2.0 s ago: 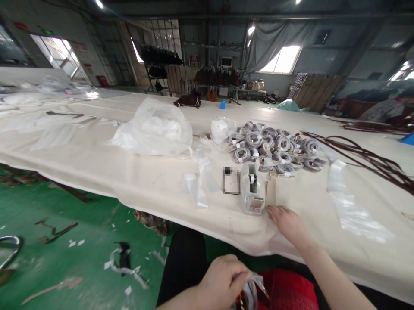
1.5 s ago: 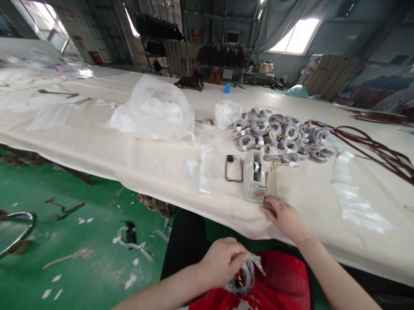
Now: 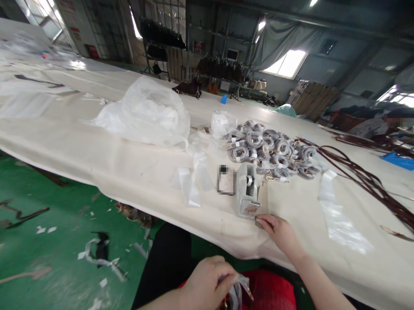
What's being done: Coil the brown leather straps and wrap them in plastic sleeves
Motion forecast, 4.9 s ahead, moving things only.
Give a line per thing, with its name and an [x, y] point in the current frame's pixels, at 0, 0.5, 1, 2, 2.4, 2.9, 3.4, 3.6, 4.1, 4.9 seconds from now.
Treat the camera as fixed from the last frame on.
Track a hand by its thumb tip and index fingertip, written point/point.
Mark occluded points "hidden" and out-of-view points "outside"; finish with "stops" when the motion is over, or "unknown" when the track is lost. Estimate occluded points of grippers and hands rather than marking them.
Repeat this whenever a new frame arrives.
coiled strap in plastic sleeve: [233, 294] [229, 300] [227, 303] [228, 301] [228, 303] outside [234, 309] outside outside outside
white paper strip: hidden hidden [272, 293] [249, 293] [240, 293] [243, 277] [241, 272] [244, 271] [241, 276] [235, 299]
left hand: [236, 277]/[238, 287] [236, 275]/[239, 284] [232, 266]/[236, 278] [232, 267]/[236, 278] [233, 268]/[237, 280] [241, 289]/[232, 304] [236, 276]/[231, 296] [237, 280]/[233, 293] [238, 295]/[233, 271] [231, 296]/[239, 280]

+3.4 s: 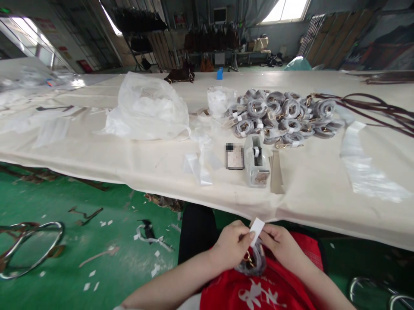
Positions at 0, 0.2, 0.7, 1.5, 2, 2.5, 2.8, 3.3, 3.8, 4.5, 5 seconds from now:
coiled strap in plastic sleeve: [252, 257] [255, 259] [258, 259] [245, 262] [249, 243] [249, 240] [248, 239] [243, 230] [247, 225] [239, 227] [246, 240]
white paper strip: [256, 230] [258, 229] [257, 234] [253, 251] [246, 243] [246, 240] [246, 239] [243, 228] [244, 227] [236, 221] [241, 227]
piece of clear tape: hidden hidden hidden hidden hidden [264, 171] [263, 182] [263, 213] [248, 231] hidden hidden
left hand: [252, 234]/[249, 249] [253, 236]/[251, 247] [255, 247]/[249, 230] [249, 248]/[256, 237] [249, 241]/[251, 236] unknown
right hand: [255, 233]/[258, 243] [259, 235]/[260, 247] [257, 241]/[259, 247] [264, 260]/[246, 241] [278, 189]/[272, 182] [266, 171]/[266, 174] [263, 181]/[264, 189] [265, 210]/[269, 219] [249, 234]/[254, 248] [249, 239]/[243, 243] [252, 238]/[246, 230]

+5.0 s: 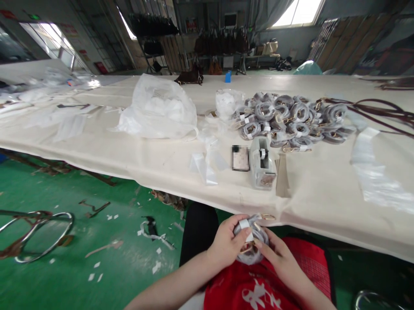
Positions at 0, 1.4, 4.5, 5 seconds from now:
coiled strap in plastic sleeve: [250, 240] [267, 269] hidden hidden
white paper strip: [246, 226] [258, 262] hidden hidden
long clear plastic sleeve: hidden hidden [216, 177] [232, 203]
left hand: [249, 229]/[249, 219] [250, 257]/[261, 246] [232, 195]/[236, 205] [258, 228]/[260, 211]
right hand: [256, 238]/[250, 231] [258, 241]/[260, 254] unknown

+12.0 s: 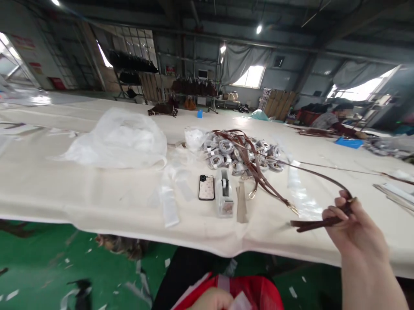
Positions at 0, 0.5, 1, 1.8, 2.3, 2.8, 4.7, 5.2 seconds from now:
long clear plastic sleeve: hidden outside [268, 297] outside outside outside [238, 296] [244, 305]
brown leather strap: [343, 207] [295, 258] [291, 253] [293, 275] [297, 289] [302, 306] outside outside
right hand: [349, 198]/[342, 195] [295, 267]/[297, 263] [274, 257]/[270, 253] [268, 282]/[277, 279] unknown

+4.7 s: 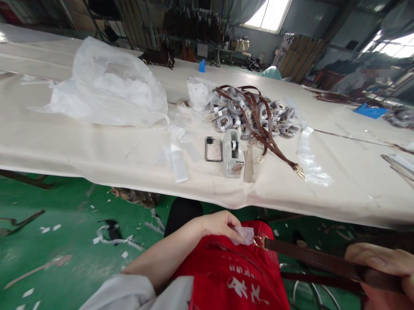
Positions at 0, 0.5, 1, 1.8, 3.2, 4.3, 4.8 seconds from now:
long clear plastic sleeve: [245, 235] [250, 240] [252, 242] [257, 227] hidden hidden hidden
brown leather strap: [320, 259] [319, 255] [322, 246] [304, 230] [295, 220] [324, 241] [299, 228]
left hand: [243, 244]/[243, 241] [247, 249]/[250, 244] [257, 239]/[256, 244] [263, 218]/[249, 235] unknown

